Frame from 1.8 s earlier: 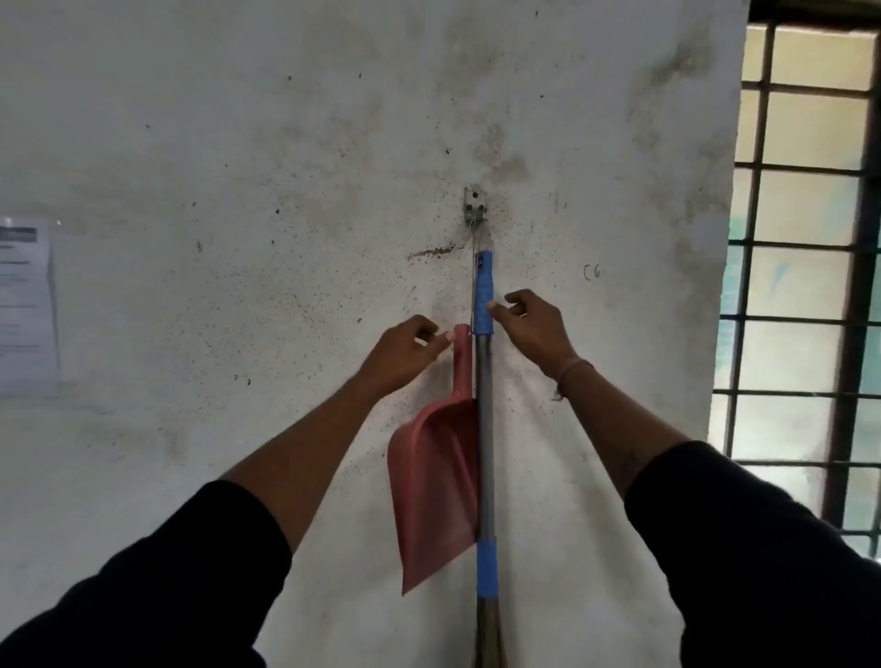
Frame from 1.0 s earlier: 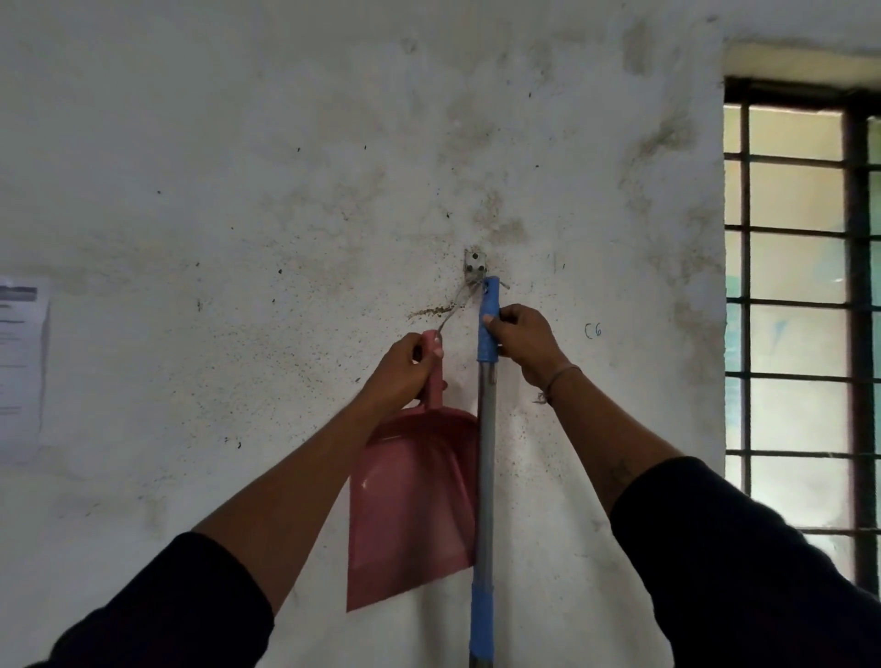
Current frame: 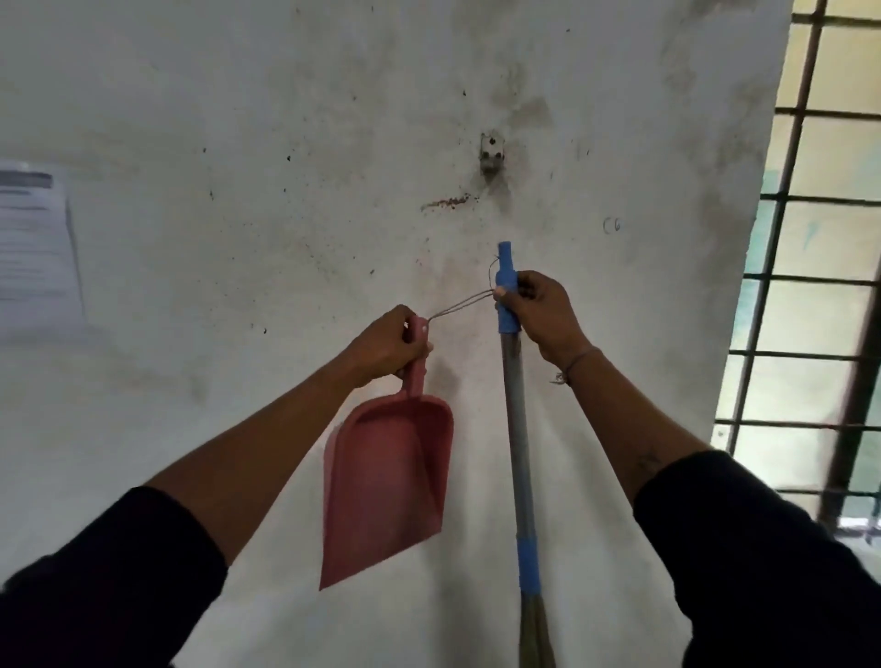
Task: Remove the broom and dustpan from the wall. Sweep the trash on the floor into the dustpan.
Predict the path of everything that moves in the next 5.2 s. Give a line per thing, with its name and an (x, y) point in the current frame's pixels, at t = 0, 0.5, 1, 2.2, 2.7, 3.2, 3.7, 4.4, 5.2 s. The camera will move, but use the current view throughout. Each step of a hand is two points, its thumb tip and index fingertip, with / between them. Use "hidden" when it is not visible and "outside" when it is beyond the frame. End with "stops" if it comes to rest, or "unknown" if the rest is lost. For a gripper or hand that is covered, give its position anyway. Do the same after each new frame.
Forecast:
red plastic dustpan: (387, 471) (355, 638) outside outside outside outside outside outside outside
grass broom with blue and silver handle: (522, 475) (478, 665) outside outside outside outside outside outside outside
left hand: (430, 347)/(417, 333) (342, 512)/(316, 502) outside outside outside outside outside outside outside
right hand: (497, 293)/(502, 294) (481, 494)/(489, 469) (460, 614)/(459, 585) outside outside outside outside outside outside

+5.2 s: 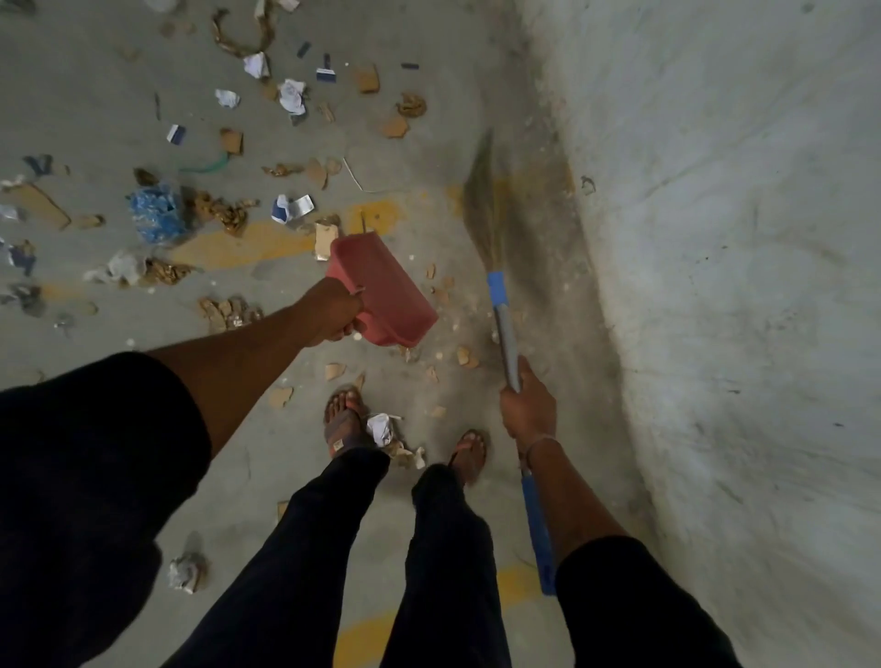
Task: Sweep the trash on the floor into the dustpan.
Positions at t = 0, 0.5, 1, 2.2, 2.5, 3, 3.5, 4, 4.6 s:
red plastic dustpan: (381, 291) (410, 361) (416, 400) (363, 498) (335, 521) (327, 547) (345, 557) (317, 560) (377, 521)
grass broom with blue and silver handle: (508, 347) (506, 434) (516, 433) (491, 529) (436, 536) (446, 557) (458, 598) (444, 560) (456, 483)
scattered paper, cardboard and plastic scraps: (220, 207) (250, 250) (274, 298) (211, 385) (209, 365) (192, 421) (210, 420) (171, 435) (251, 402)
left hand: (368, 297)/(361, 319) (399, 364)/(389, 386) (406, 409)/(397, 427) (350, 507)/(345, 522) (319, 531)/(317, 546) (314, 557)/(312, 572) (329, 565)/(326, 583) (304, 569)/(302, 585) (366, 535)/(364, 555)
right hand: (509, 389)/(521, 358) (500, 463)/(509, 438) (524, 461)/(512, 438) (480, 552)/(482, 532) (424, 564)/(442, 535) (438, 588)/(452, 548) (448, 611)/(442, 615) (450, 594)/(458, 546) (465, 512)/(456, 495)

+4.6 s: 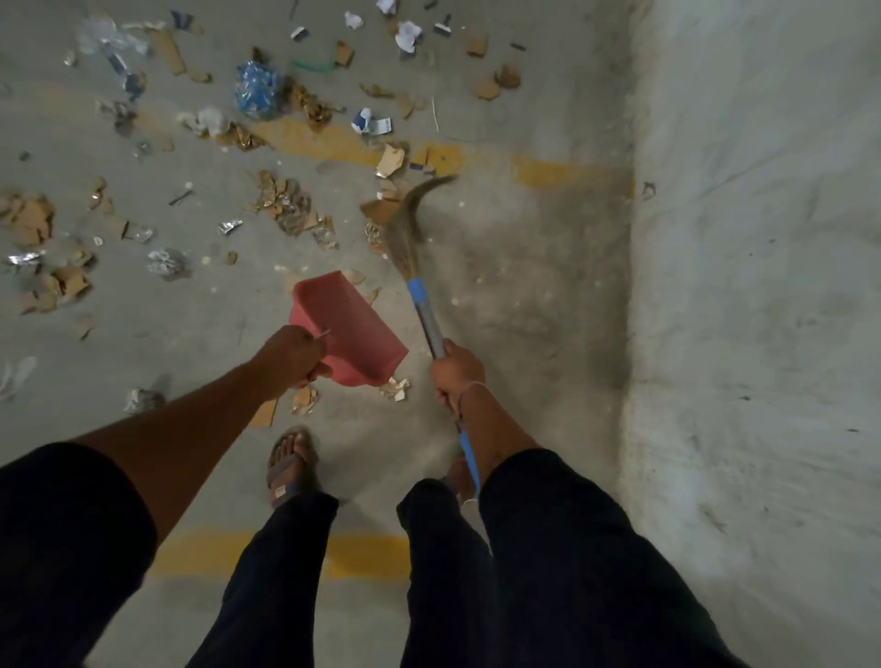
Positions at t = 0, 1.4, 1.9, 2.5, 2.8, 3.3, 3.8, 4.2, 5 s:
red plastic dustpan: (348, 331) (441, 220) (418, 171) (438, 157) (430, 157) (443, 167) (465, 146) (477, 134) (512, 204)
grass broom with blue and silver handle: (435, 340) (520, 184) (526, 101) (466, 100) (454, 69) (464, 100) (447, 52) (459, 15) (482, 87)
scattered paper, cardboard and plastic scraps: (282, 152) (339, 62) (321, 30) (340, 12) (322, 14) (324, 6) outside outside outside
left hand: (333, 336)/(323, 358) (438, 237)/(438, 254) (419, 184)/(423, 206) (447, 173)/(452, 180) (435, 172)/(446, 180) (450, 177)/(456, 183) (479, 153)/(479, 165) (492, 143)/(499, 149) (527, 205)/(526, 223)
right hand: (434, 366)/(431, 359) (543, 204)/(522, 184) (559, 117)/(536, 97) (489, 86)/(465, 93) (471, 64)/(465, 77) (496, 79)/(468, 84) (466, 37)/(460, 57) (462, 9)/(482, 0) (488, 73)/(477, 90)

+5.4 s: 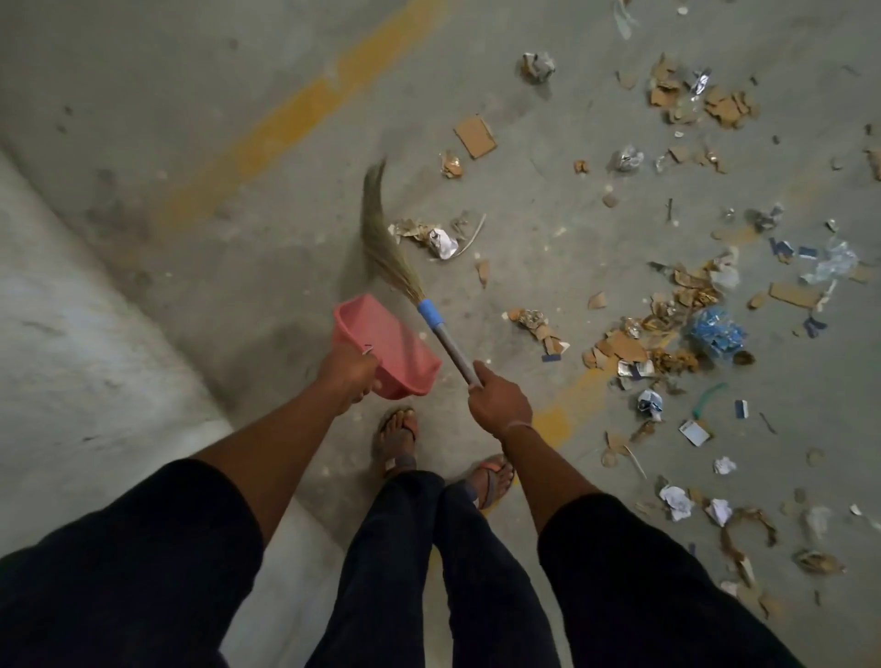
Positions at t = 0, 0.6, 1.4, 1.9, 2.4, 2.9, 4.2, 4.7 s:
red plastic dustpan: (387, 346) (390, 335) (390, 363) (462, 359) (487, 352) (491, 314) (402, 144) (434, 129)
grass broom with blue and silver handle: (460, 361) (514, 352) (501, 389) (595, 408) (576, 402) (615, 382) (496, 187) (542, 172)
scattered paper, cardboard and plastic scraps: (681, 317) (680, 314) (680, 326) (708, 335) (734, 344) (746, 316) (671, 200) (699, 179)
left hand: (373, 358)/(374, 367) (376, 343)/(372, 357) (380, 368)/(375, 363) (450, 365)/(440, 360) (477, 356)/(463, 356) (480, 318)/(464, 312) (384, 139)/(376, 159) (417, 120)/(403, 145)
right hand: (475, 382)/(475, 358) (513, 374)/(517, 359) (519, 417)/(517, 391) (592, 436)/(594, 428) (583, 422)/(572, 406) (612, 393)/(596, 387) (489, 202)/(486, 204) (532, 180)/(529, 170)

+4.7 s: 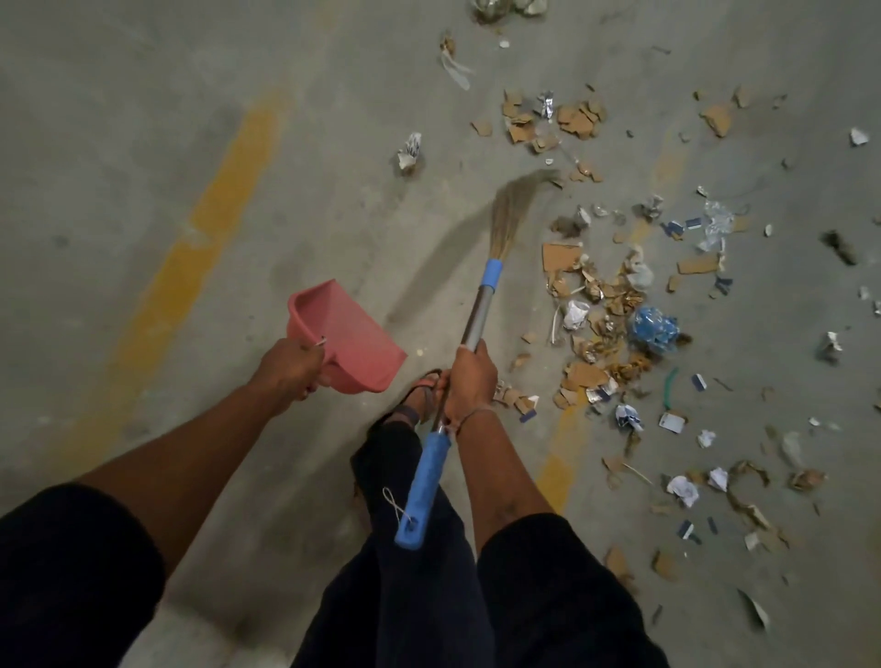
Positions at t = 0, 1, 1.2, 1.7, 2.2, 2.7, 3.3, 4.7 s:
red plastic dustpan: (346, 337) (368, 200) (373, 191) (381, 158) (388, 118) (355, 69) (333, 18) outside
grass broom with blue and silver handle: (471, 342) (445, 216) (475, 211) (480, 211) (472, 200) (435, 135) (418, 25) (508, 27)
scattered paper, cardboard and plastic scraps: (619, 317) (632, 231) (630, 230) (626, 198) (615, 199) (602, 142) (596, 76) (661, 73)
left hand: (325, 342)/(321, 366) (355, 210)/(348, 229) (360, 198)/(350, 216) (365, 160)/(355, 171) (366, 118)/(359, 133) (344, 72)/(338, 89) (322, 12)/(317, 57) outside
right hand: (465, 354)/(457, 342) (441, 229)/(436, 233) (474, 224)/(465, 228) (476, 222)/(475, 208) (464, 214)/(459, 216) (425, 143)/(423, 149) (387, 67)/(412, 62) (502, 31)/(497, 31)

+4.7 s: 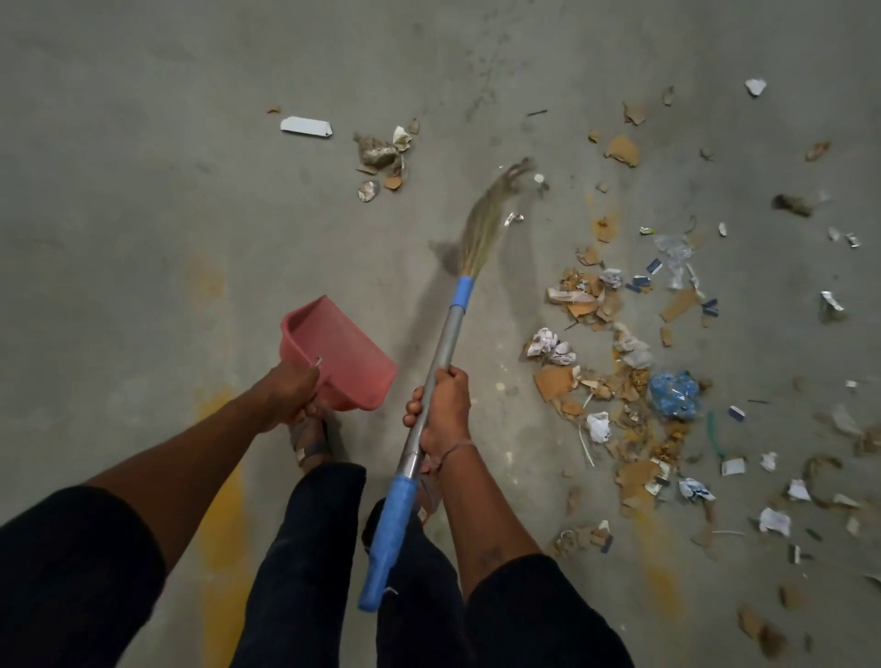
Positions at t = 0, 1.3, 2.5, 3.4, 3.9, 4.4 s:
red plastic dustpan: (337, 355) (291, 286) (264, 258) (279, 260) (251, 233) (205, 211)
grass broom with blue and silver handle: (442, 365) (398, 302) (379, 277) (434, 311) (375, 283) (294, 196)
scattered paper, cardboard and plastic scraps: (633, 379) (561, 310) (538, 285) (562, 311) (536, 270) (518, 235)
left hand: (323, 359)/(321, 391) (277, 285)/(273, 321) (249, 266)/(245, 291) (262, 268)/(259, 290) (233, 239)/(230, 268) (191, 212)/(193, 238)
right hand: (440, 377)/(433, 372) (392, 321)/(388, 318) (372, 285)/(370, 287) (430, 320)/(421, 323) (371, 293)/(365, 296) (292, 210)/(293, 212)

